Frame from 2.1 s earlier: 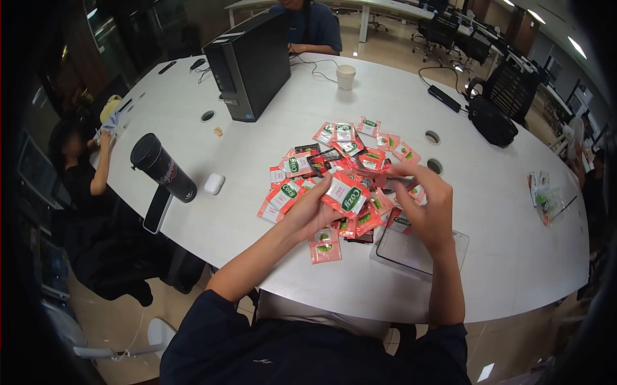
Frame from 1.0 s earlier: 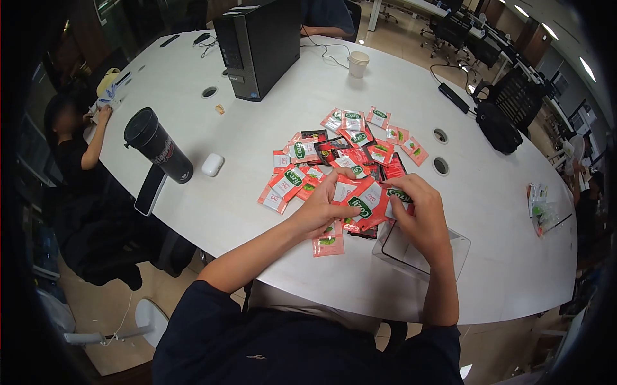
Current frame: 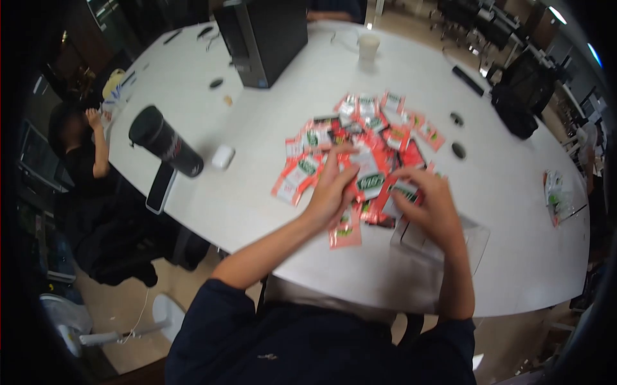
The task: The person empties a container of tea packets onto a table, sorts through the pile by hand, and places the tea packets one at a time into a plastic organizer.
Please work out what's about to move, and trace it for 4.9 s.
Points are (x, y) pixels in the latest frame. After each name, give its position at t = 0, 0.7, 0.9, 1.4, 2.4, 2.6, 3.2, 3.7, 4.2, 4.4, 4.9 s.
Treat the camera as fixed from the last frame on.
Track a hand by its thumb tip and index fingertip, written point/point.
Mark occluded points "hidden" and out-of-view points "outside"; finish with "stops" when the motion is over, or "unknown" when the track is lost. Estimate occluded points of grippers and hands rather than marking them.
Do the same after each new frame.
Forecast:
red Cozy tea packet: (403, 193) (412, 183) (404, 195) (423, 207) (458, 229) (440, 223) (427, 212) (424, 215) (421, 219) (421, 219) hidden
red Cozy tea packet: (367, 180) (376, 180) (369, 174) (359, 165) (361, 171) (362, 171) (364, 174) (367, 178) (418, 178) (443, 198) (428, 211)
left hand: (355, 166)/(352, 150) (372, 173)/(371, 150) (366, 165)/(367, 142) (355, 158)/(355, 136) (355, 161)/(351, 137) (356, 161)/(354, 140) (360, 165)/(357, 144) (367, 172)/(363, 147) (368, 176)/(364, 149) (364, 171)/(356, 143) (368, 175)/(361, 147)
right hand: (397, 198)/(398, 177) (405, 181)/(403, 167) (401, 207)/(403, 195) (414, 354)/(435, 337) (468, 234)/(474, 221) (442, 231)/(446, 222) (427, 213)/(436, 208) (398, 197)/(418, 177) (419, 187)/(428, 172) (450, 207)/(452, 190) (434, 226)/(434, 215)

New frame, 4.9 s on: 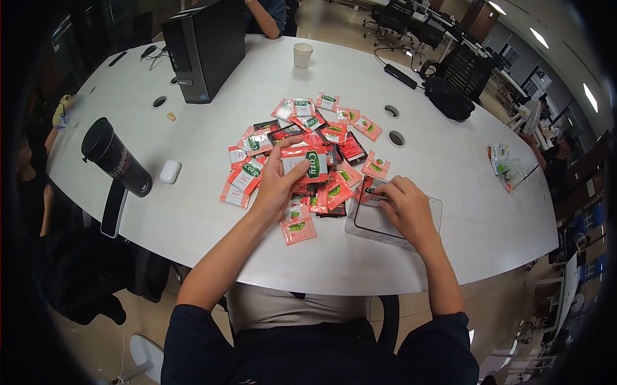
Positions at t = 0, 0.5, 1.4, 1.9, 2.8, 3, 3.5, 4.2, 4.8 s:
red Cozy tea packet: (306, 165) (306, 164) (341, 162) (393, 194) (374, 195) stops
red Cozy tea packet: hidden hidden hidden hidden hidden hidden hidden (254, 157) (308, 163)
pink Cozy tea packet: (235, 194) (235, 194) (235, 194) (235, 194) (235, 194) (235, 194) (235, 194) (234, 213) (227, 206)
left hand: (311, 163)/(301, 140) (309, 163)/(301, 140) (314, 172)/(313, 147) (281, 143)/(290, 141) (276, 138)/(286, 137) (255, 127)/(266, 125) (274, 175)/(280, 157) (250, 144)/(258, 134) (293, 156)/(292, 131)
right hand: (385, 205)/(383, 194) (375, 204)/(374, 175) (351, 168)/(361, 159) (407, 197)/(409, 189) (378, 201)/(383, 191) (377, 209)/(379, 183) (378, 209)/(377, 166) (335, 182)/(333, 144) (301, 176)/(312, 145)

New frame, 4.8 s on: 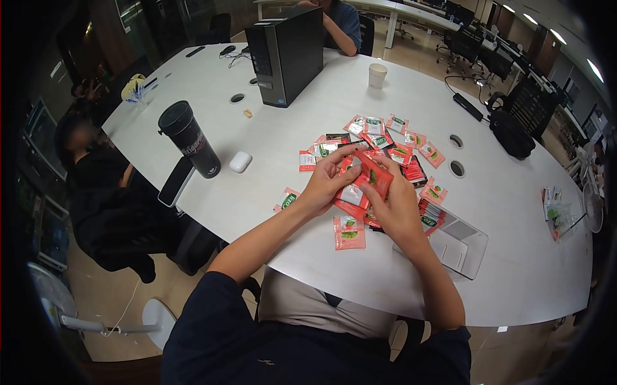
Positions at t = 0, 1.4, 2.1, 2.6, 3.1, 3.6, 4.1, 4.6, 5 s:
red Cozy tea packet: (371, 176) (351, 158) (364, 173) (386, 167) (421, 187) (439, 236) (423, 222) (418, 221) hidden
red Cozy tea packet: hidden hidden hidden hidden (347, 160) (352, 169) (353, 169) (361, 169) (380, 202)
left hand: (359, 167)/(361, 145) (345, 153)/(346, 133) (361, 172)/(364, 147) (360, 166)/(371, 152) (352, 156)/(352, 143) (348, 155)/(357, 153) (358, 161)/(358, 154) (364, 184)/(354, 150) (376, 212)/(386, 178)
right hand: (363, 186)/(377, 160) (377, 187)/(389, 150) (372, 191)/(376, 162) (389, 177)/(396, 155) (429, 193)/(433, 180) (444, 245)/(447, 236) (428, 228)/(432, 220) (424, 228)/(438, 210) (396, 210)/(401, 182)

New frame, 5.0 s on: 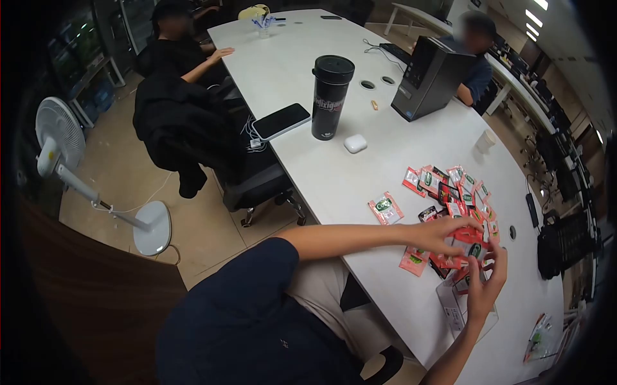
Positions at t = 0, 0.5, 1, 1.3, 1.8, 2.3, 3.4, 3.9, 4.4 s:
red Cozy tea packet: (469, 248) (490, 290) (472, 286) (472, 287) (477, 298) hidden hidden hidden hidden
red Cozy tea packet: hidden (379, 267) (371, 309) (380, 320) (446, 312) (468, 284) stops
left hand: (459, 254)/(478, 233) (383, 268)/(396, 253) (373, 312)/(386, 304) (376, 331)/(393, 316) (404, 324)/(424, 286) (384, 314)/(401, 286) (254, 277)/(266, 259) (256, 272)/(275, 255) (263, 269)/(279, 257)
right hand: (472, 261)/(488, 242) (494, 293)/(503, 284) (467, 289)/(475, 284) (470, 288)/(483, 279) (455, 321)/(460, 315) (468, 291)/(474, 286) (386, 357)/(388, 345) (397, 347)/(401, 336) (388, 358)/(396, 349)

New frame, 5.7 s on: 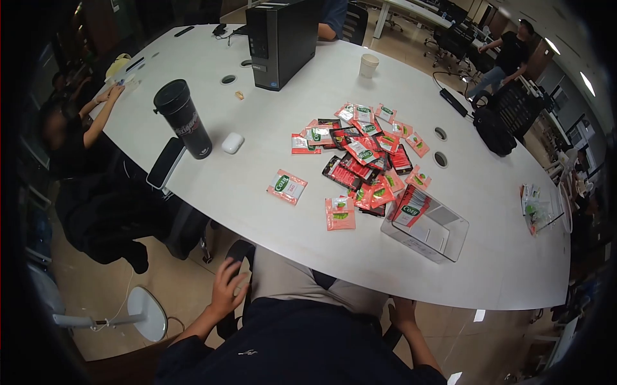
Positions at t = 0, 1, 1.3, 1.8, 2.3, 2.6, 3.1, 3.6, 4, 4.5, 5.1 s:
red Cozy tea packet: (366, 127) (368, 129) (368, 130) (469, 178) (472, 188) (441, 200) (413, 218) (409, 209) (409, 202) stops
red Cozy tea packet: (304, 143) (310, 143) (299, 134) (306, 113) (360, 148) (382, 157) (381, 165) (382, 167) (381, 168) (383, 168) (387, 175)
left hand: (240, 279)/(241, 266) (308, 152)/(314, 120) (297, 144)/(296, 113) (308, 115)/(304, 108) (365, 144)/(363, 127) (382, 154)/(388, 152) (378, 169)/(389, 172) (379, 169)/(389, 172) (376, 172)/(389, 174) (380, 171)/(391, 174) (381, 177)/(394, 173)
right hand: (394, 304)/(393, 292) (367, 129)/(382, 128) (368, 136)/(383, 129) (470, 187)/(476, 183) (473, 194)/(477, 189) (446, 201)/(447, 194) (413, 225)/(415, 215) (413, 217)/(419, 206) (410, 212)/(419, 203) (404, 215)/(414, 199) (403, 213)/(413, 198)

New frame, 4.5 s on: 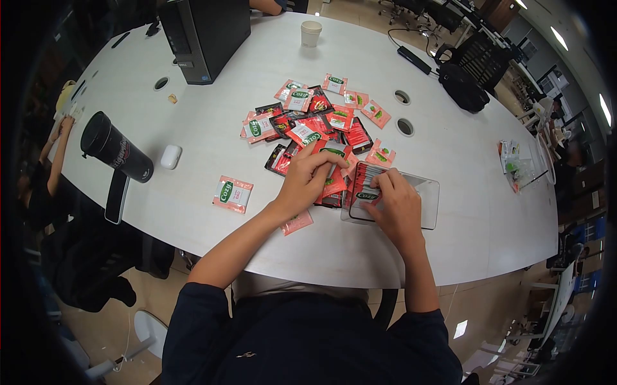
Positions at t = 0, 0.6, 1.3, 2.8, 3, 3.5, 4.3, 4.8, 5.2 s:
red Cozy tea packet: (332, 159) (337, 167) (346, 170) (367, 196) (366, 198) stops
red Cozy tea packet: hidden hidden hidden hidden hidden (328, 181) (326, 166) (302, 123) (325, 120)
red Cozy tea packet: hidden hidden hidden hidden hidden hidden hidden (293, 156) (335, 154)
left hand: (329, 163)/(343, 164) (331, 169)/(346, 162) (345, 179)/(334, 132) (357, 234)/(351, 214) (357, 234)/(352, 213) (316, 146)/(311, 140) (319, 183)/(321, 173) (286, 128)/(290, 121) (306, 134)/(311, 122)
right hand: (367, 205)/(376, 187) (366, 202)/(374, 186) (361, 186)/(371, 166) (372, 210)/(381, 200) (373, 212)/(384, 197) (394, 168)/(413, 150) (386, 168)/(401, 145) (371, 163)/(383, 143) (336, 168)/(345, 127)

